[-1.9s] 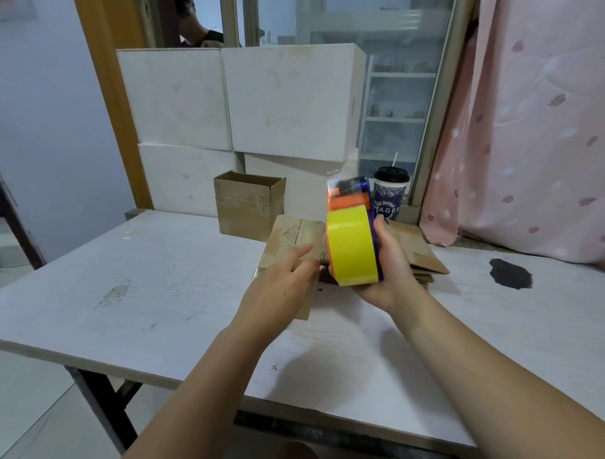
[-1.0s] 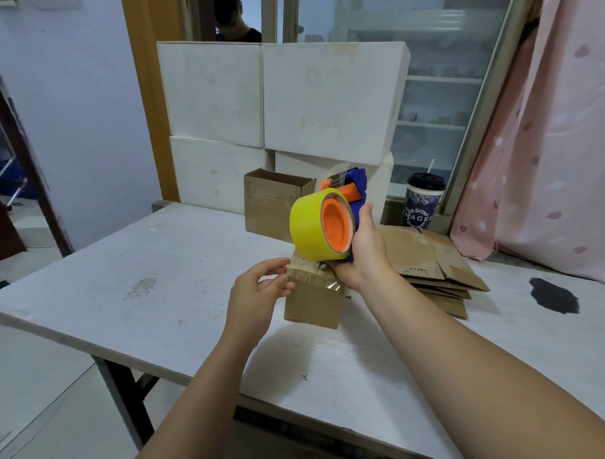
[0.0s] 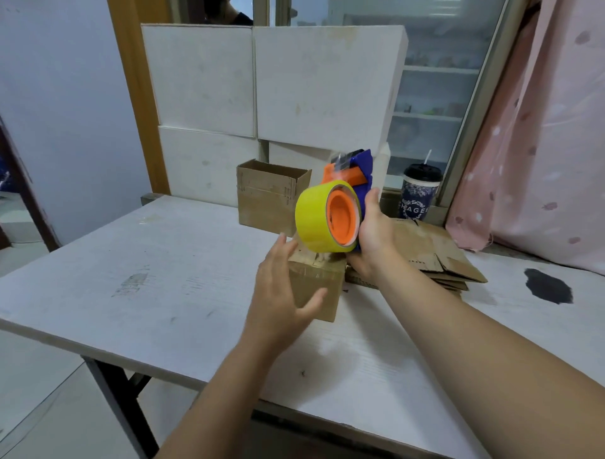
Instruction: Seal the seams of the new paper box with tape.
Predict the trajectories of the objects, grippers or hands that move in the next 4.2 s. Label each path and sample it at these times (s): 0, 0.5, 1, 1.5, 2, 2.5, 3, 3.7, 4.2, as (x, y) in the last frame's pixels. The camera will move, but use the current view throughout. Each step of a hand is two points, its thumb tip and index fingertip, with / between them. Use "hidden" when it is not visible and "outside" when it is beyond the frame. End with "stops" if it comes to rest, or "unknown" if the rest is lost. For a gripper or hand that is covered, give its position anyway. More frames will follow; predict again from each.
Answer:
blue and orange tape dispenser with yellow tape roll: (335, 206) (322, 208) (321, 207) (322, 208) (323, 207) (320, 207) (322, 208) (345, 204) (369, 231)
small brown cardboard box: (316, 283) (322, 279) (318, 281) (316, 283) (317, 284) (314, 282) (315, 283) (294, 285) (303, 295)
left hand: (323, 291)/(299, 243) (346, 278)/(298, 252) (335, 273)/(292, 251) (327, 275)/(303, 255) (316, 267)/(320, 271) (302, 292)/(313, 282) (289, 256)/(300, 243) (336, 299)/(322, 277) (294, 296)/(299, 253)
right hand: (368, 187)/(336, 201) (362, 186)/(334, 200) (359, 185)/(333, 200) (361, 185)/(335, 201) (360, 183)/(332, 203) (357, 182)/(330, 201) (357, 183)/(331, 206) (383, 181)/(353, 196) (410, 206)/(379, 219)

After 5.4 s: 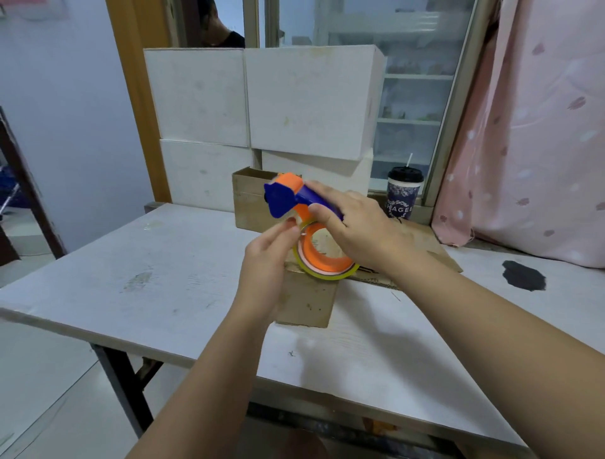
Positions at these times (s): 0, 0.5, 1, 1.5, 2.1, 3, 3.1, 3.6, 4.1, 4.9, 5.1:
blue and orange tape dispenser with yellow tape roll: (315, 227) (310, 227) (323, 222) (308, 219) (320, 218) (332, 220) (331, 221) (325, 221) (320, 223) stops
left hand: (302, 225)/(309, 211) (270, 226)/(276, 226) (272, 244)/(283, 245) (260, 261)/(272, 260) (272, 268)/(282, 267) (267, 254)/(289, 266) (268, 253)/(288, 268) (271, 259)/(287, 280) (272, 257)/(282, 280) (300, 282)/(289, 265) (285, 277)/(289, 272)
right hand: (312, 201)/(306, 176) (306, 203)/(301, 176) (341, 204)/(341, 176) (326, 196)/(331, 174) (326, 204)/(325, 173) (342, 222)/(347, 177) (343, 223)/(349, 178) (335, 229)/(345, 177) (327, 229)/(336, 177) stops

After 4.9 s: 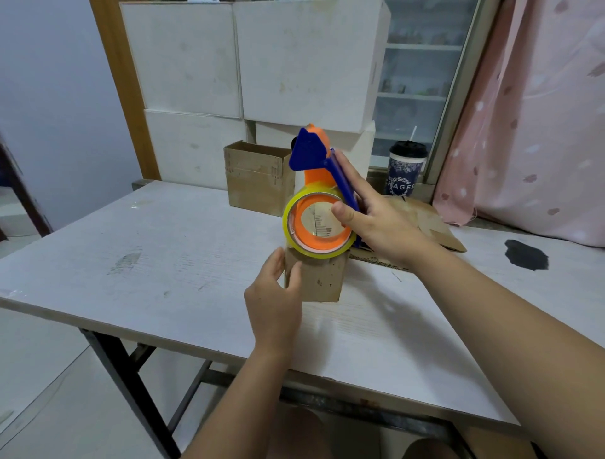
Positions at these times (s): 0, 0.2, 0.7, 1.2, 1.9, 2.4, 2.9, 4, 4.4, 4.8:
blue and orange tape dispenser with yellow tape roll: (319, 197) (319, 197) (316, 198) (316, 196) (329, 203) (341, 200) (343, 197) (390, 227) (390, 242) (395, 240)
small brown cardboard box: (315, 260) (315, 260) (315, 260) (313, 261) (316, 255) (323, 253) (323, 253) (327, 250) stops
left hand: (298, 263)/(286, 245) (282, 257)/(286, 252) (291, 269)/(285, 268) (315, 246)/(300, 217) (306, 250)/(297, 235) (304, 252)/(298, 241) (302, 255)/(300, 246) (298, 255)/(296, 245) (295, 253)/(296, 244) (317, 266)/(314, 245)
right hand: (326, 201)/(333, 146) (327, 202)/(334, 147) (325, 197)/(331, 147) (323, 196)/(325, 144) (331, 208)/(298, 156) (342, 211)/(328, 152) (356, 185)/(340, 147) (388, 236)/(371, 185) (398, 254)/(384, 202) (396, 249)/(391, 201)

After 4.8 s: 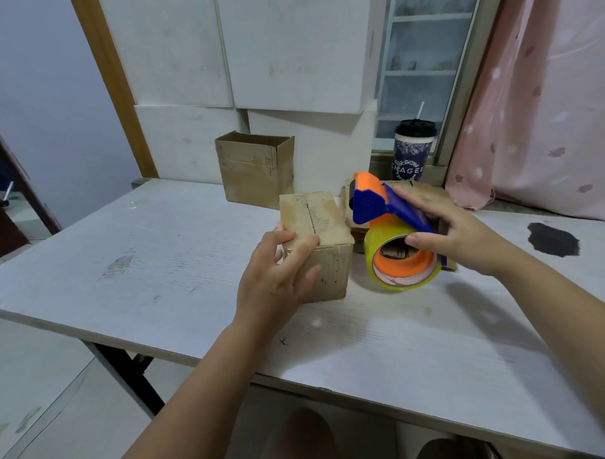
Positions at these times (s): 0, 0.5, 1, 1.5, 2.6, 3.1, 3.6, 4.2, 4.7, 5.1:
blue and orange tape dispenser with yellow tape roll: (397, 232) (402, 230) (407, 235) (409, 261) (425, 283) (419, 272) (405, 279) (436, 316) (420, 294) (420, 295)
small brown cardboard box: (316, 246) (314, 244) (311, 245) (304, 247) stops
left hand: (312, 264)/(307, 241) (364, 259)/(333, 226) (345, 261)/(331, 248) (324, 261)/(317, 233) (327, 260)/(318, 229) (355, 278)/(334, 235) (347, 300)/(331, 271) (349, 285)/(341, 279) (340, 290)/(303, 300) (337, 285)/(303, 292)
right hand: (398, 242)/(391, 188) (394, 238)/(387, 183) (398, 247)/(388, 180) (409, 274)/(395, 209) (425, 289)/(395, 232) (386, 256)/(358, 233) (381, 267)/(374, 259) (431, 285)/(417, 308) (413, 258)/(406, 281) (409, 257)/(403, 259)

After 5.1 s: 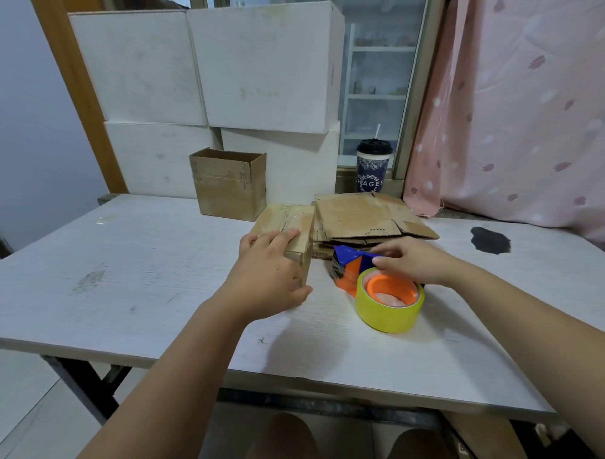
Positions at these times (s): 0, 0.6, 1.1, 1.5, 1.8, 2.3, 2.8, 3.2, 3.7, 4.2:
small brown cardboard box: (281, 250) (282, 252) (282, 253) (275, 257) (277, 257) (274, 258) stops
left hand: (310, 284)/(280, 291) (303, 277)/(297, 273) (303, 274)/(292, 278) (264, 257)/(259, 257) (271, 270)/(267, 254) (237, 246)/(250, 235) (239, 262)/(243, 241) (242, 268)/(251, 247) (244, 267)/(248, 256) (261, 255)/(253, 254)
right hand: (372, 258)/(367, 260) (303, 269)/(312, 234) (314, 254)/(304, 218) (321, 262)/(289, 238) (319, 259)/(288, 239) (306, 255)/(285, 241) (310, 259)/(283, 243) (309, 258)/(284, 243) (302, 259)/(282, 241) (290, 271)/(282, 239)

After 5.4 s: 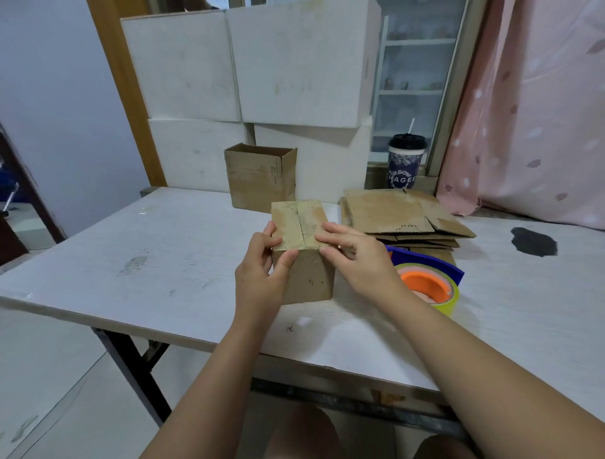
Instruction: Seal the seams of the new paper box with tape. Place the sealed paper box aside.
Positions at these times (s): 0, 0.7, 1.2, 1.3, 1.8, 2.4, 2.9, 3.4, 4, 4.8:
small brown cardboard box: (302, 251) (298, 217) (305, 230) (290, 230) (281, 275) (288, 277) (279, 248) (245, 201) (253, 193) (255, 190)
left hand: (294, 249)/(286, 246) (324, 232)/(229, 180) (257, 239)/(239, 222) (240, 241)/(234, 224) (202, 247)/(223, 238) (261, 249)/(277, 246) (261, 234)/(236, 197) (249, 218)/(206, 201) (252, 211)/(210, 188) (364, 210)/(347, 212)
right hand: (320, 246)/(313, 235) (307, 269)/(321, 210) (329, 235)/(398, 172) (346, 224)/(411, 171) (301, 302)/(303, 273) (308, 301)/(327, 238) (293, 268)/(322, 217) (270, 216)/(286, 185) (277, 220)/(299, 194) (428, 224)/(430, 212)

